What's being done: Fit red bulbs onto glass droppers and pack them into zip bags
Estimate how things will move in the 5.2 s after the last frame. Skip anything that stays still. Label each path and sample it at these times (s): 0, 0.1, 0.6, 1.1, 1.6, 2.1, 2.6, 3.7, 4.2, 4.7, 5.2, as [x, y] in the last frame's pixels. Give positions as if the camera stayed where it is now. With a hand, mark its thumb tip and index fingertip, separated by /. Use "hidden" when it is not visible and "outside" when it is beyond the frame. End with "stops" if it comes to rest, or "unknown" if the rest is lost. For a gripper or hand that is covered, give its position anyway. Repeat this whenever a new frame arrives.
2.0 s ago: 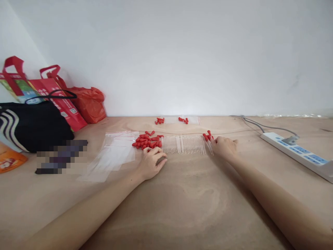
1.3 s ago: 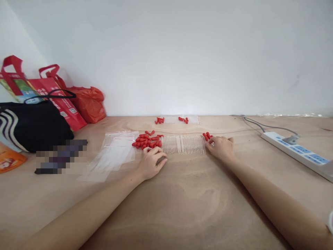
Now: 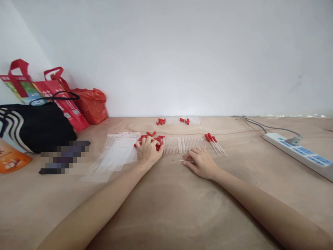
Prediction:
red rubber bulb: hidden hidden [170, 165] [168, 158] [171, 161] [172, 164] [173, 167] [209, 137] stops
clear glass dropper tube: [180, 160] [180, 160] [184, 157] [183, 156] [180, 161] [181, 164] [180, 167] [214, 144] hidden hidden hidden
left hand: [163, 144]/[159, 146] [163, 144]/[160, 146] [167, 165]/[169, 164] [171, 160]/[171, 161] [173, 162]/[175, 163] [174, 166]/[175, 168] [176, 169]/[176, 170] [169, 162]/[170, 158] [165, 156]/[165, 155] [161, 152]/[157, 151] [161, 151]/[155, 152]
right hand: [185, 162]/[188, 161] [183, 164]/[187, 161] [187, 157]/[188, 160] [187, 160]/[182, 159] [184, 163]/[179, 163] [184, 165]/[180, 167] [181, 167]/[179, 170] [216, 143]/[217, 145] [211, 142]/[214, 144] [206, 145]/[207, 151] [206, 145]/[208, 152]

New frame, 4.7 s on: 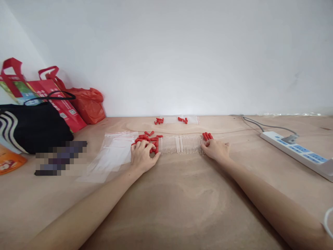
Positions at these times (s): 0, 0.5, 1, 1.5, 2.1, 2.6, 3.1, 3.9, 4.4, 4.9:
red rubber bulb: hidden hidden [163, 163] [164, 161] [167, 159] [169, 164] [168, 167] [168, 165] [203, 136] [203, 138]
clear glass dropper tube: hidden hidden [180, 161] [180, 161] [179, 159] [178, 164] [178, 167] [178, 165] [208, 144] hidden
left hand: [159, 152]/[154, 151] [159, 151]/[153, 152] [160, 162]/[159, 162] [166, 161]/[164, 162] [168, 159]/[171, 159] [170, 163]/[171, 166] [172, 167]/[171, 169] [172, 166]/[171, 166] [165, 160]/[166, 153] [164, 159]/[164, 154]
right hand: [203, 144]/[205, 151] [204, 144]/[206, 151] [187, 164]/[191, 165] [182, 165]/[186, 162] [183, 160]/[185, 162] [182, 164]/[184, 167] [182, 166]/[184, 170] [181, 166]/[180, 167] [206, 141]/[207, 144] [205, 145]/[204, 146]

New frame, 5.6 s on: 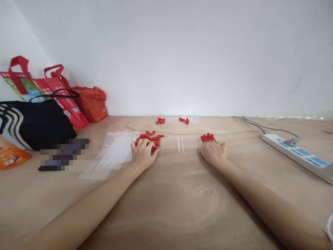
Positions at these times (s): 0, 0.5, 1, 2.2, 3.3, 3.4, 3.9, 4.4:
red rubber bulb: hidden [162, 148] [168, 164] [171, 165] [171, 166] [171, 166] [176, 151] [203, 138]
clear glass dropper tube: hidden [194, 143] [180, 158] [179, 165] [180, 167] [179, 167] [187, 154] [207, 145]
left hand: [157, 150]/[154, 149] [159, 152]/[159, 151] [169, 168]/[171, 162] [172, 165]/[174, 167] [175, 167]/[174, 169] [175, 167]/[174, 169] [171, 162]/[171, 153] [166, 159]/[167, 156]
right hand: [206, 148]/[205, 147] [197, 148]/[199, 151] [188, 161]/[183, 159] [185, 165]/[182, 166] [182, 166]/[182, 171] [181, 166]/[181, 171] [192, 155]/[190, 156] [210, 143]/[211, 143]

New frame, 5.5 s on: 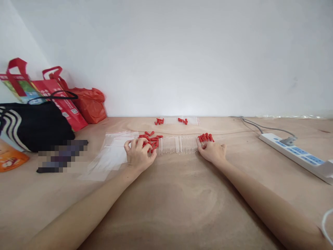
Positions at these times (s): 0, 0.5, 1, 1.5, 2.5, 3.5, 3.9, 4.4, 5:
red rubber bulb: hidden [169, 164] [168, 162] [169, 160] [169, 164] [184, 138] [201, 136] stops
clear glass dropper tube: hidden [182, 159] [180, 161] [180, 160] [179, 165] [192, 144] [205, 143] hidden hidden
left hand: [154, 148]/[150, 152] [169, 165]/[167, 164] [171, 162]/[171, 163] [170, 161]/[173, 158] [172, 165]/[172, 167] [166, 159]/[169, 150] [170, 167]/[173, 167] [171, 171]/[177, 169] [155, 148]/[151, 148]
right hand: [202, 147]/[203, 154] [189, 162]/[194, 165] [183, 163]/[187, 163] [184, 160]/[187, 162] [184, 164]/[186, 169] [195, 149]/[194, 149] [205, 142]/[206, 144] [200, 143]/[202, 147] [203, 146]/[201, 146]

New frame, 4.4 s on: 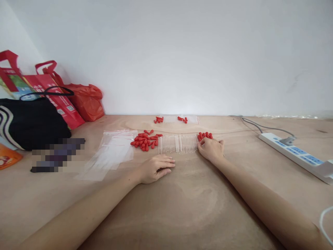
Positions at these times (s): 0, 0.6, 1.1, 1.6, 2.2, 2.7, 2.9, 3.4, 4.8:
red rubber bulb: hidden hidden [157, 147] [167, 166] [169, 160] [169, 164] [170, 165] [170, 167] [167, 163]
left hand: [170, 171]/[177, 168] [154, 147]/[150, 147] [156, 150]/[154, 150] [169, 167]/[171, 161] [169, 160]/[173, 158] [171, 163]/[172, 165] [172, 164]/[172, 166] [173, 166]/[173, 168] [171, 165]/[173, 162]
right hand: [200, 143]/[202, 146] [203, 145]/[201, 146] [188, 164]/[191, 165] [182, 169]/[185, 164] [184, 160]/[187, 162] [183, 163]/[185, 166] [182, 164]/[185, 168] [180, 164]/[183, 173] [181, 164]/[178, 164]

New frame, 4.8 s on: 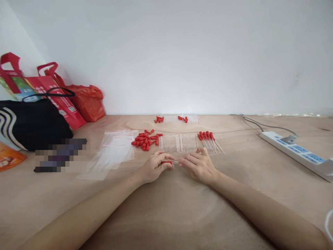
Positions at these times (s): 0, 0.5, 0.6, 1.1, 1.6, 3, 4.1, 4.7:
red rubber bulb: [168, 162] [167, 164] [168, 165] [176, 147] [206, 134] hidden hidden hidden
clear glass dropper tube: [177, 162] [177, 164] [177, 164] [186, 151] [209, 141] hidden hidden hidden
clear glass dropper tube: hidden hidden hidden hidden hidden [180, 156] [179, 161] [178, 163]
left hand: [172, 164]/[173, 161] [172, 166]/[171, 166] [172, 166]/[171, 167] [170, 162]/[169, 152] [169, 163]/[169, 161] [156, 144]/[154, 145] [169, 159]/[170, 161] [170, 162]/[174, 163]
right hand: [182, 163]/[179, 163] [183, 164]/[180, 167] [182, 164]/[179, 168] [189, 152]/[189, 154] [209, 140]/[210, 141] [186, 157]/[188, 159] [183, 161]/[185, 163] [182, 163]/[182, 165]

